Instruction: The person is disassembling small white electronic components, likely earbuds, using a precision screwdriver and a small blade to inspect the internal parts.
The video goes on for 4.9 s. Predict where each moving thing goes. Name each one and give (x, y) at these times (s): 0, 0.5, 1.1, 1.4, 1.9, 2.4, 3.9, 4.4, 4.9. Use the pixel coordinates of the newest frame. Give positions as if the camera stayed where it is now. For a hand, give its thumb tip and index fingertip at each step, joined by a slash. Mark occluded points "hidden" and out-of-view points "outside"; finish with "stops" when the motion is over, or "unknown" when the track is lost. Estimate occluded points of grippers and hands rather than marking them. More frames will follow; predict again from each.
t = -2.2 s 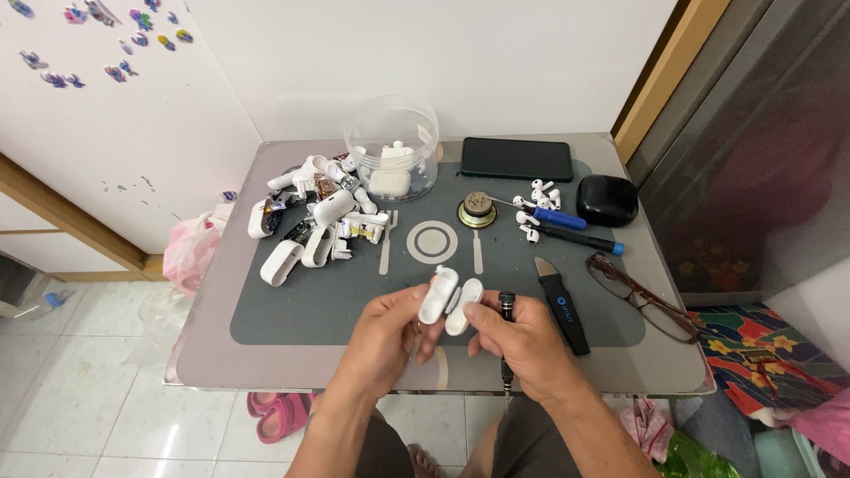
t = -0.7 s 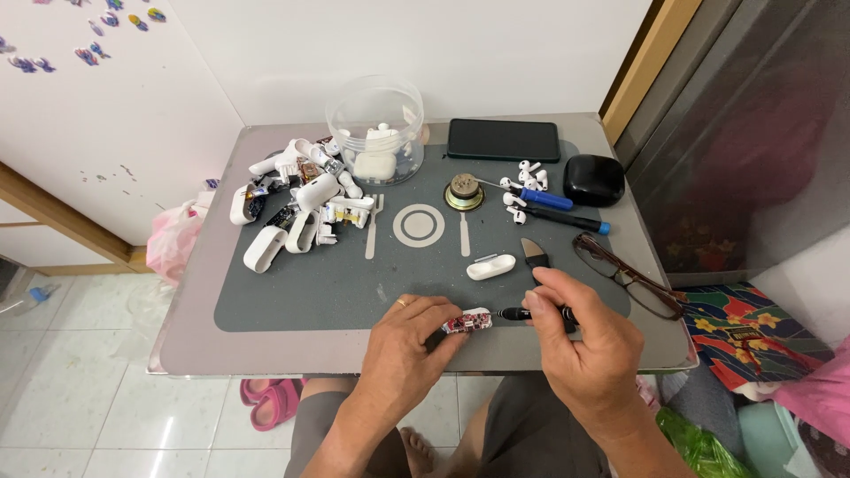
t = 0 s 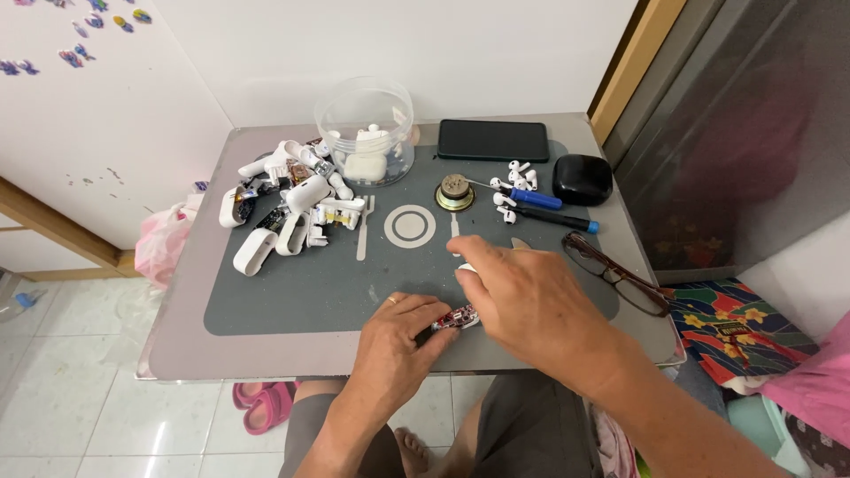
black precision screwdriver: (497, 297) (478, 283) (480, 275) (488, 261) (479, 268) (481, 274) (484, 271) (482, 273) (480, 281)
right hand: (465, 272)/(457, 252) (482, 267)/(453, 233) (484, 272)/(445, 231) (469, 270)/(445, 225) (479, 268)/(432, 231) (476, 262)/(450, 229) (480, 265)/(447, 233) (456, 265)/(450, 230) (458, 273)/(449, 236)

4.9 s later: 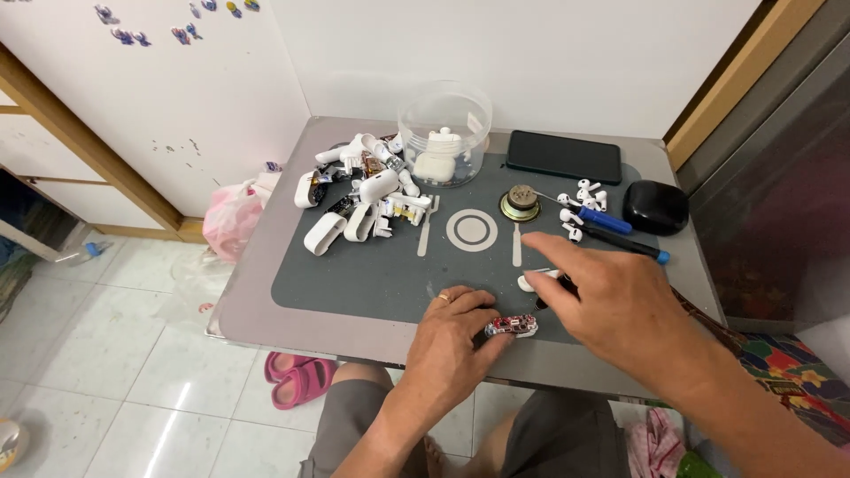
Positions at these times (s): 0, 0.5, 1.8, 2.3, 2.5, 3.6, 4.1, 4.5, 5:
right hand: (529, 280)/(525, 243) (547, 282)/(506, 231) (538, 283)/(516, 251) (544, 288)/(509, 253) (549, 279)/(517, 245) (542, 287)/(506, 244) (535, 269)/(538, 248) (540, 280)/(508, 240) (547, 270)/(534, 242)

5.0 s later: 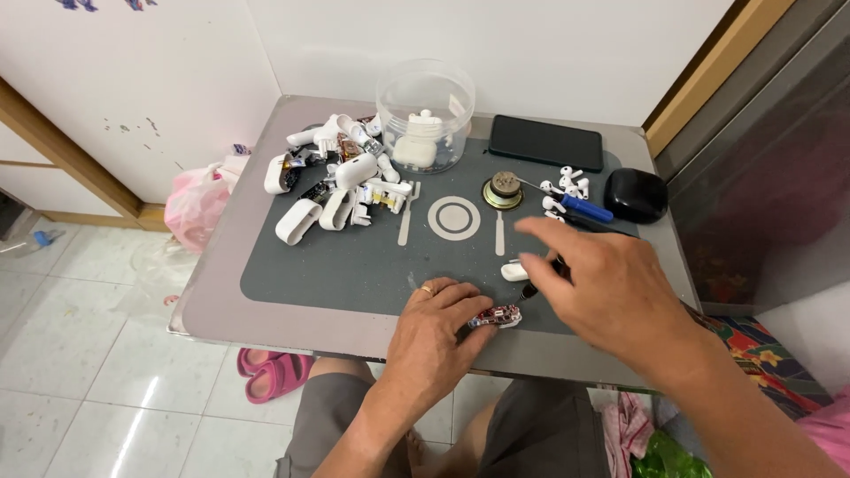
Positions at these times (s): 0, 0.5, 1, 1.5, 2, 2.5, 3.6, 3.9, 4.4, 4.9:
black precision screwdriver: (545, 275) (548, 278) (551, 270) (543, 276) (549, 282) (572, 273) (648, 293) (646, 295) (657, 283) (547, 311)
left hand: (494, 326)/(490, 301) (492, 326)/(491, 300) (497, 323)/(495, 303) (499, 325)/(494, 301) (496, 326)/(492, 301) (509, 303)/(513, 295) (505, 169)/(502, 180) (503, 168)/(506, 177) (463, 176)/(479, 173) (489, 341)/(479, 294)
right hand: (532, 260)/(519, 230) (528, 265)/(525, 233) (521, 271)/(524, 231) (530, 283)/(506, 217) (550, 278)/(517, 226) (567, 273)/(548, 216) (673, 288)/(685, 262) (669, 289)/(681, 264) (690, 291)/(691, 269) (567, 291)/(571, 256)

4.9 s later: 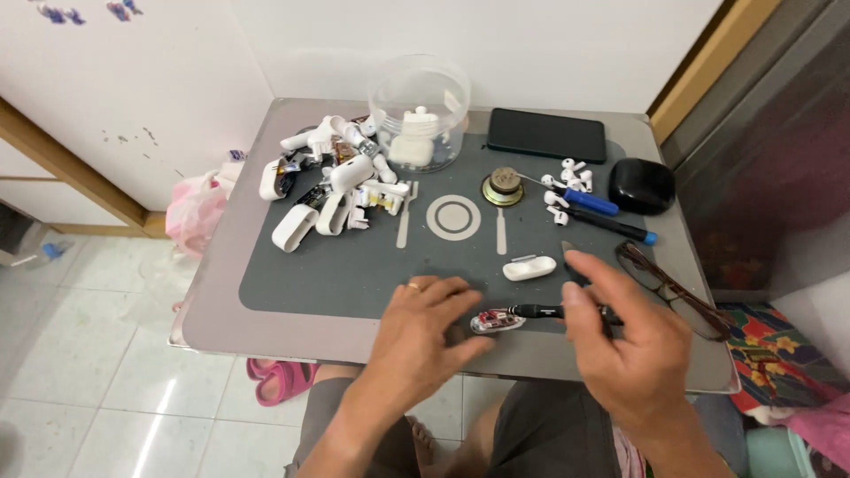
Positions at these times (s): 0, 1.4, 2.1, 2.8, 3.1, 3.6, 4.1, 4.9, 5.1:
black precision screwdriver: (551, 312) (494, 312) (489, 288) hidden hidden hidden hidden hidden hidden
earbud case insert with red circuit board: (497, 320) (492, 323) (494, 321) (476, 325) (477, 325) (472, 326) (480, 327) (491, 329) (494, 329)
left hand: (492, 343)/(480, 295) (481, 331)/(476, 322) (481, 327)/(473, 322) (479, 328)/(475, 325) (477, 328)/(472, 325) (478, 327)/(476, 326) (466, 325)/(468, 331) (494, 334)/(495, 320) (487, 337)/(487, 323)
right hand: (572, 291)/(574, 254) (508, 283)/(493, 260) (473, 260)/(475, 237) (484, 303)/(449, 276) (477, 301)/(443, 267) (452, 277)/(479, 295) (458, 301)/(452, 286) (483, 279)/(472, 279) (463, 266)/(476, 264)

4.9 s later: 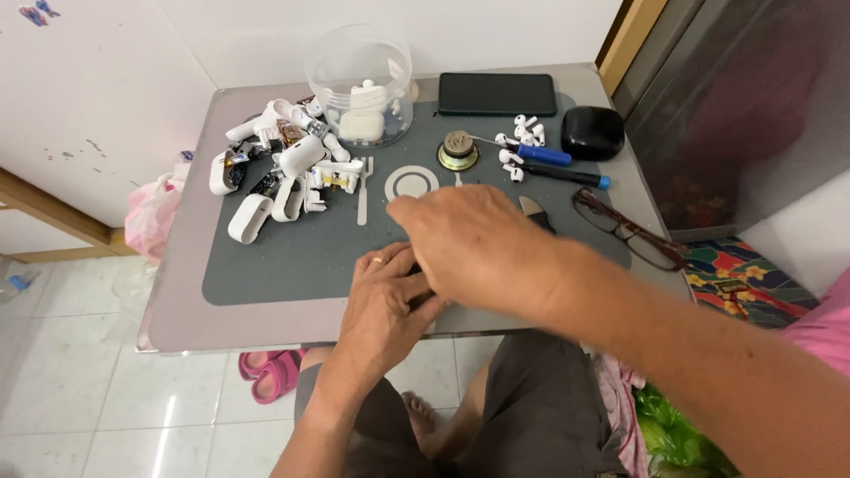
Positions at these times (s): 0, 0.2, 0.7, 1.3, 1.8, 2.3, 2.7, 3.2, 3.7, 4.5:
black precision screwdriver: hidden hidden hidden hidden hidden hidden hidden (581, 270) (502, 336) (496, 337)
earbud case insert with red circuit board: (456, 290) (460, 290) (465, 294) hidden hidden hidden (449, 291) (465, 287) (470, 285) (472, 280)
left hand: (457, 294)/(458, 280) (452, 298)/(452, 285) (455, 299)/(457, 280) (461, 297)/(455, 289) (465, 297)/(456, 286) (460, 300)/(455, 287) (459, 302)/(454, 284) (447, 278)/(452, 277) (450, 278)/(451, 283) (437, 245)/(428, 270)
right hand: (437, 240)/(426, 242) (413, 229)/(427, 226) (438, 244)/(410, 226) (433, 263)/(419, 251) (446, 260)/(411, 243) (445, 259)/(409, 231) (456, 255)/(416, 234) (577, 229)/(555, 207) (492, 290)/(475, 267) (480, 291)/(468, 268)

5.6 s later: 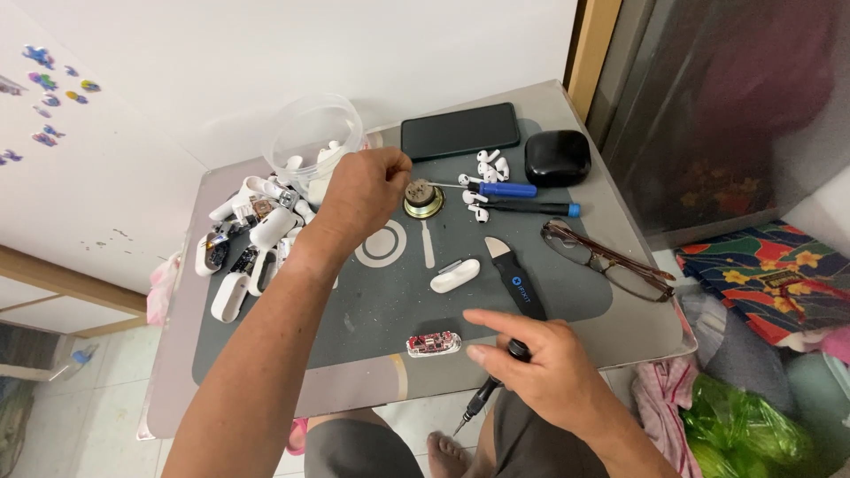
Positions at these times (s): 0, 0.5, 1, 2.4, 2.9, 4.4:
black precision screwdriver: (489, 385) hidden hidden (440, 385) (441, 389) (427, 357)
earbud case insert with red circuit board: (433, 344) (433, 344) (391, 347) (376, 345) (376, 352) (346, 332)
white plastic inner frame: hidden hidden (429, 340) (405, 355) hidden (409, 306)
left hand: (396, 176)/(400, 185) (426, 366)/(419, 312) (411, 341)/(420, 335) (388, 352)/(393, 340) (389, 362)/(396, 335) (377, 333)/(391, 307)

